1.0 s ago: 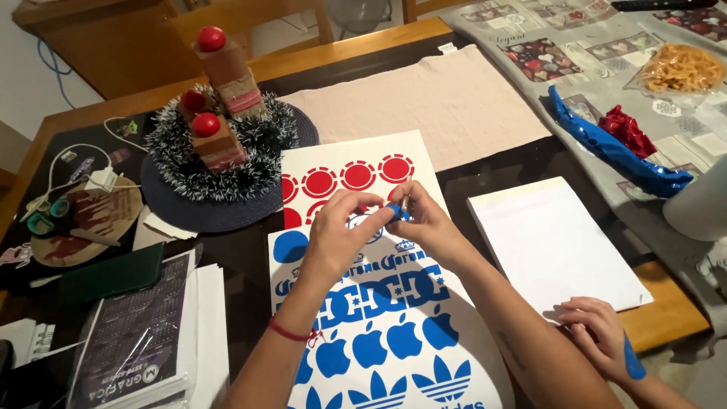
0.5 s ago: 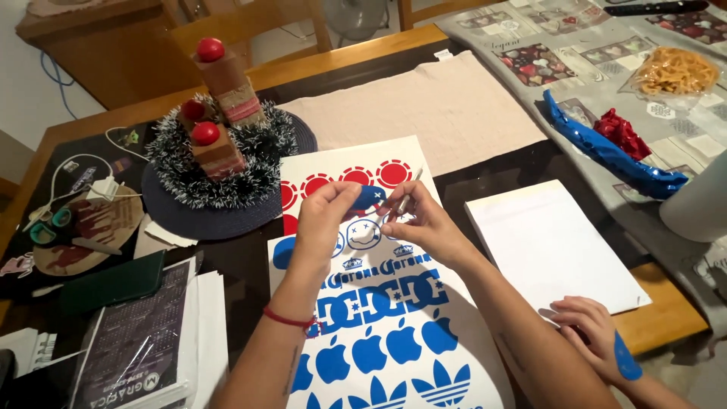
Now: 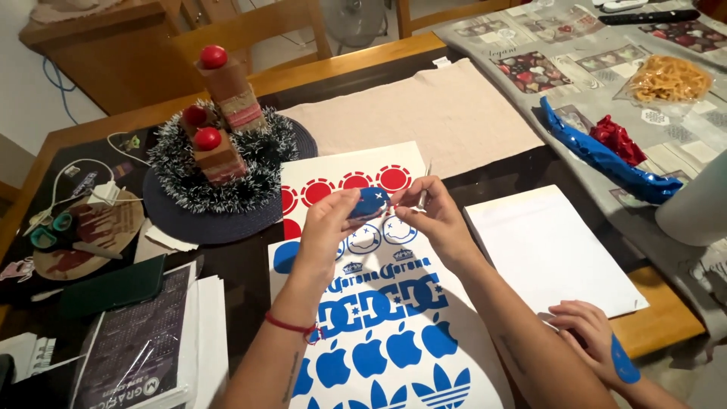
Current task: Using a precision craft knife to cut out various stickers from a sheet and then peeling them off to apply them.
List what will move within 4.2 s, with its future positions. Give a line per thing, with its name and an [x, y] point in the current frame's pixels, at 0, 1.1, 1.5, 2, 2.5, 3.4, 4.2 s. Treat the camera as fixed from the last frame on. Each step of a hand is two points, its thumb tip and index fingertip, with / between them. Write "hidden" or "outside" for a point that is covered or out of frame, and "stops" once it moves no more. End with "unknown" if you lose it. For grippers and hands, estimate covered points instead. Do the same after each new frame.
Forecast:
blue smiley vinyl sticker: [370, 201] [384, 178] [402, 180] [393, 177] [396, 189] [510, 248] [517, 259]
silver precision craft knife: [424, 189] [432, 180] [438, 185] [431, 192] [454, 177] [422, 206] [423, 203]
left hand: [357, 190]/[366, 194] [371, 174]/[378, 173] [379, 177]/[391, 177] [374, 173]/[382, 172] [383, 174]/[392, 182] [497, 227]/[508, 226] [517, 254]/[514, 238]
right hand: [390, 210]/[405, 192] [405, 199]/[421, 185] [407, 195]/[427, 184] [403, 199]/[418, 190] [424, 186]/[438, 175] [421, 182]/[427, 182] [513, 257]/[511, 212]

